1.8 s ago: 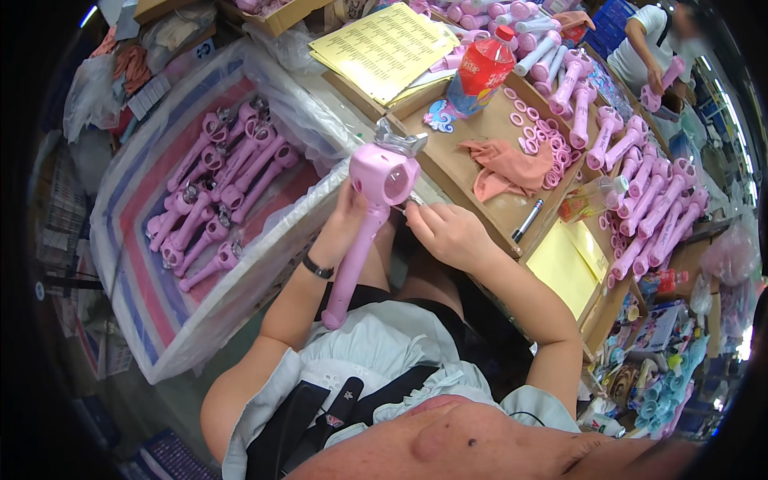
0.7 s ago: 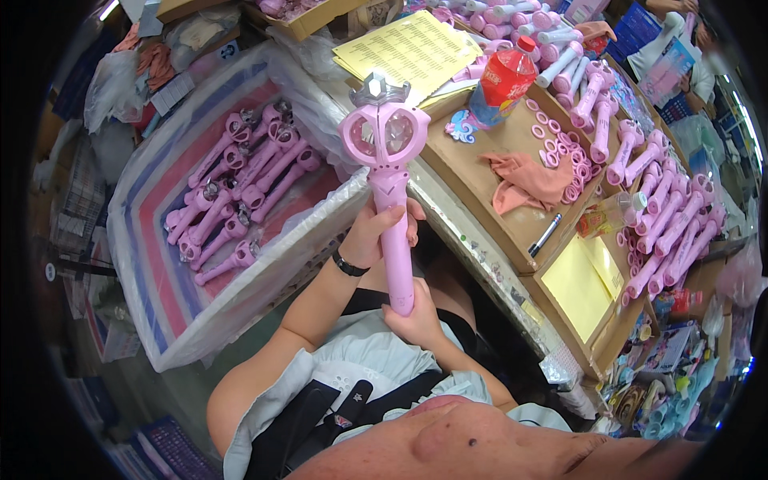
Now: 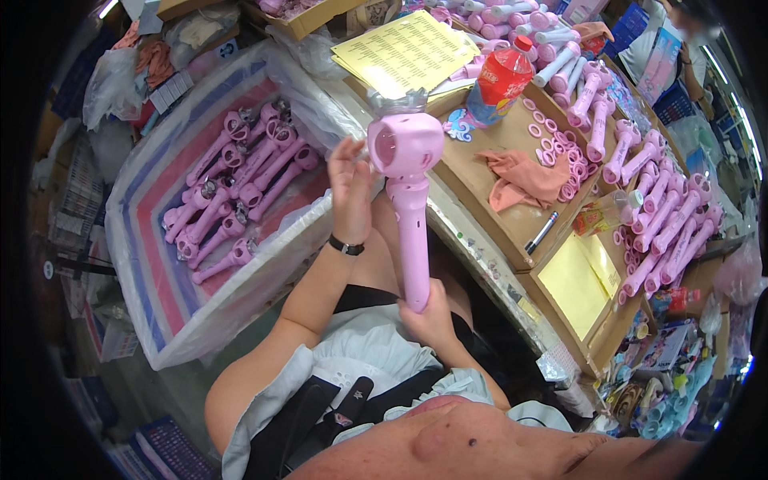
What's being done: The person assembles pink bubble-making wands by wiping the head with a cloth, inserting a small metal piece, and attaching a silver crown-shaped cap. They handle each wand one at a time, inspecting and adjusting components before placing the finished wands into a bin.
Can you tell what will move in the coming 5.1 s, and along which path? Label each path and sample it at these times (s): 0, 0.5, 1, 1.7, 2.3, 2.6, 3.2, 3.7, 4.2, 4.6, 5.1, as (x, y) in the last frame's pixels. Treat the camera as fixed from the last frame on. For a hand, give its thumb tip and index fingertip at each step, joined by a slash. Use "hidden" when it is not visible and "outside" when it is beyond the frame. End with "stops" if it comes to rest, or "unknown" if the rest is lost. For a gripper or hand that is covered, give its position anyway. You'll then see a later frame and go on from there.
pink wand with silver crown: (409, 204) (401, 210) (399, 214) (395, 215) (440, 217) (407, 217) (385, 214) (394, 216) (395, 221) stops
small white-handled tool: hidden hidden hidden hidden (402, 282) (443, 253) (517, 196) stops
left hand: (358, 164)/(350, 137) (384, 171)/(353, 142) (380, 187)/(421, 195) (348, 178)/(410, 173) (356, 173)/(391, 171) (383, 181)/(421, 188) (358, 176)/(398, 185) (376, 181)/(410, 177) (373, 184)/(409, 192) stops
right hand: (401, 303)/(417, 281) (416, 305)/(429, 284) (401, 314)/(412, 292) (397, 326)/(392, 307) (428, 315)/(414, 295) (397, 316)/(407, 289) (598, 257)/(600, 253) (607, 281)/(621, 273) (607, 285)/(619, 277) (608, 281)/(619, 273) (614, 282)/(620, 275)

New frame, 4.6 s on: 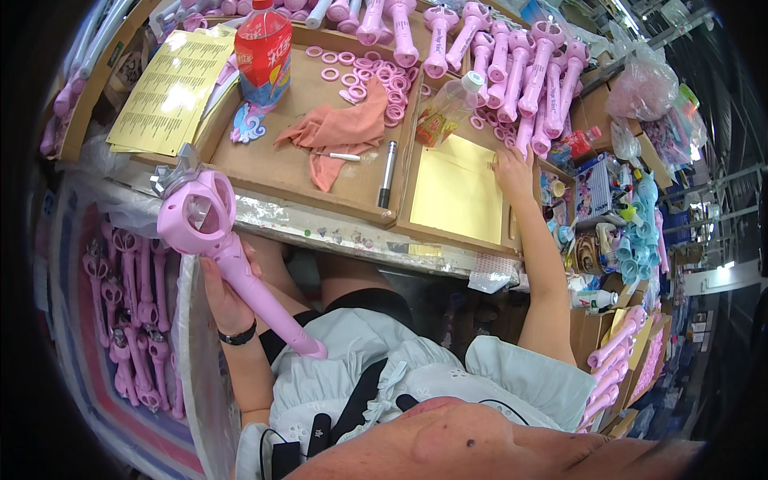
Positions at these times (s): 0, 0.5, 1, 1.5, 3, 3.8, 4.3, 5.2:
pink wand with silver crown: (239, 275) (240, 275) (240, 274) (239, 275) (271, 285) (265, 288) stops
left hand: (197, 261)/(231, 235) (199, 259)/(233, 239) (200, 258)/(234, 238) (200, 258)/(233, 237) (267, 312)/(233, 279) stops
right hand: (494, 166)/(500, 153) (500, 163)/(503, 153) (499, 165)/(501, 156) (496, 170)/(497, 161) (360, 255)/(363, 252) (352, 259)/(360, 257) (349, 259)/(356, 256) (346, 260)/(355, 256)

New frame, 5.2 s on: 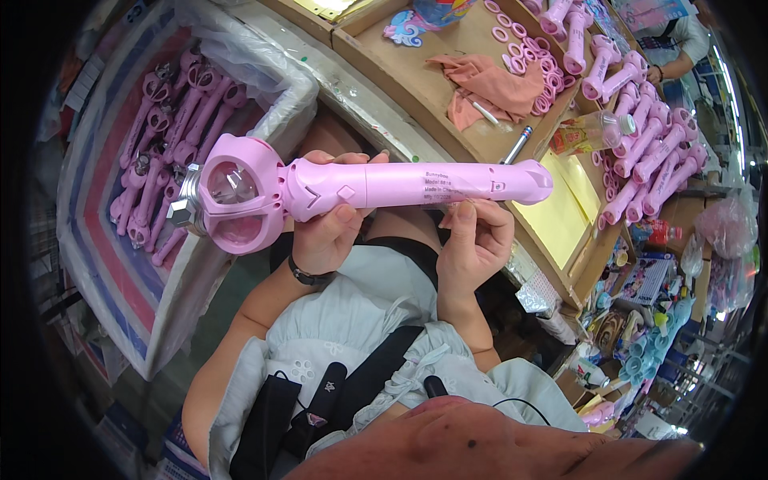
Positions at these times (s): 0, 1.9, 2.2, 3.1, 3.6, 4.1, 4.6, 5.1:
pink wand with silver crown: (360, 186) (360, 105) (345, 117) (345, 125) (373, 140) (506, 52) (581, 24) hidden
clear printed sticker: (443, 190) (384, 173) (367, 187) hidden hidden hidden hidden hidden
pink wand with silver crown: hidden hidden hidden hidden hidden hidden (201, 176) (263, 188)
left hand: (351, 212)/(327, 156) (372, 117)/(430, 127) (345, 122)/(403, 172) (361, 137)/(360, 127) (373, 140)/(383, 120) (361, 119)/(379, 105) (259, 225)/(271, 209) (245, 208)/(238, 203)
right hand: (461, 207)/(470, 208) (361, 254)/(361, 219) (362, 264)/(361, 231) (369, 238)/(383, 208) (360, 254)/(368, 228) (463, 172)/(466, 147) (596, 49)/(598, 51) (597, 57)/(616, 51)

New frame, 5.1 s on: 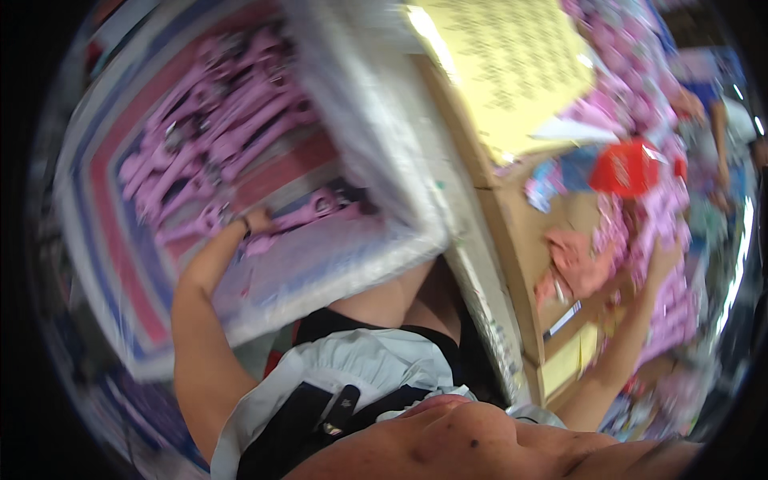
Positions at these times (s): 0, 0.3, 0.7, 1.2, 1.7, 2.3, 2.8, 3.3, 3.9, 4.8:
folded yellow sticker sheet: (570, 360) (570, 360) (570, 360) (570, 360) (584, 367) (547, 409) (523, 356) (510, 348) (498, 370) (484, 397)
clear tea bottle with white cap: (617, 317) (617, 317) (619, 312) (631, 303) stops
pink wand with silver crown: (300, 215) (295, 206) (270, 196) hidden hidden hidden hidden hidden hidden hidden
left hand: (276, 231)/(268, 219) (274, 224)/(271, 207) (247, 228)/(247, 204) (216, 227)/(211, 211) (224, 217)/(218, 206) (532, 396)/(549, 370) (454, 386)/(484, 379) (455, 376)/(482, 353) (479, 418)/(504, 407) (483, 369)/(484, 365)
right hand: (657, 237)/(674, 237) (644, 322)/(669, 333) (608, 303)/(627, 303) (590, 312)/(607, 301) (604, 372)/(614, 366) (495, 429)/(504, 430) (522, 406)/(537, 389) (506, 401)/(525, 387) (497, 418)/(508, 424) (546, 397)/(547, 387)

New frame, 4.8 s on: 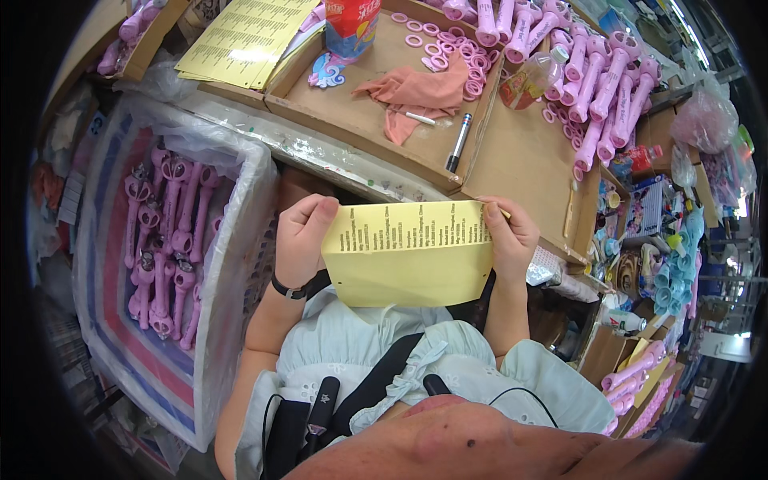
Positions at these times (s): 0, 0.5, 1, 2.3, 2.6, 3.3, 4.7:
folded yellow sticker sheet: (407, 250) (421, 237) (546, 162) (512, 177) stops
clear tea bottle with white cap: (533, 79) (533, 79) (533, 79) (576, 158) (582, 161) (574, 157) (577, 158)
pink wand with silver crown: hidden hidden hidden hidden (180, 270) (231, 258) (372, 178)
orange cloth: (416, 94) (416, 94) (416, 94) (416, 94) (416, 94) (416, 94) (375, 108)
left hand: (328, 203)/(346, 206) (353, 196)/(362, 181) (513, 177)/(530, 143) (484, 224)/(489, 206) (235, 284)/(245, 278) (229, 292)/(216, 280) (378, 255)/(365, 216)
right hand: (490, 207)/(483, 198) (504, 203)/(484, 195) (596, 156)/(589, 153) (580, 157)/(596, 157) (567, 168)/(587, 160) (569, 183)/(579, 172) (376, 126)/(368, 114)

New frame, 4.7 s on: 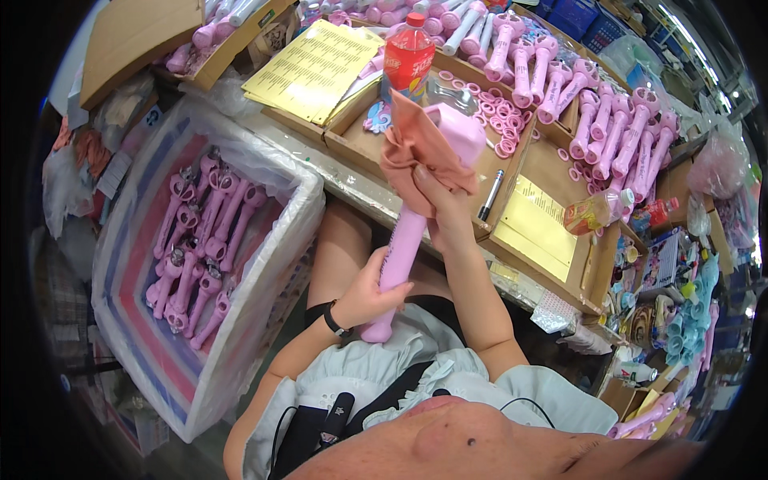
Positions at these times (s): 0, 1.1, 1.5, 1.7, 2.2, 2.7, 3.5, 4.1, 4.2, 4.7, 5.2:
pink wand with silver crown: (414, 216) (426, 213) (411, 188) (345, 217) (300, 233) (299, 235) (302, 238) (321, 256) (344, 275) (357, 269) (362, 268)
orange cloth: (422, 156) (424, 172) (377, 262) (373, 311) (388, 297) (416, 286) (409, 298) (386, 212) (348, 224) (375, 191) (429, 192)
left hand: (410, 286)/(401, 251) (342, 271)/(364, 249) (343, 247)/(360, 229) (316, 203)/(348, 191) (236, 213)/(279, 189) (232, 220)/(279, 192) (230, 216)/(278, 182) (299, 206)/(344, 210) (330, 214)/(360, 217) (353, 224)/(367, 224) (345, 231)/(388, 243)
right hand: (422, 172)/(416, 161) (433, 173)/(424, 150) (369, 271)/(379, 248) (369, 312)/(368, 282) (392, 290)/(392, 281) (414, 289)/(424, 259) (400, 295)/(385, 288) (395, 238)/(402, 226) (361, 239)/(374, 228) (376, 196)/(376, 172) (422, 196)/(417, 175)

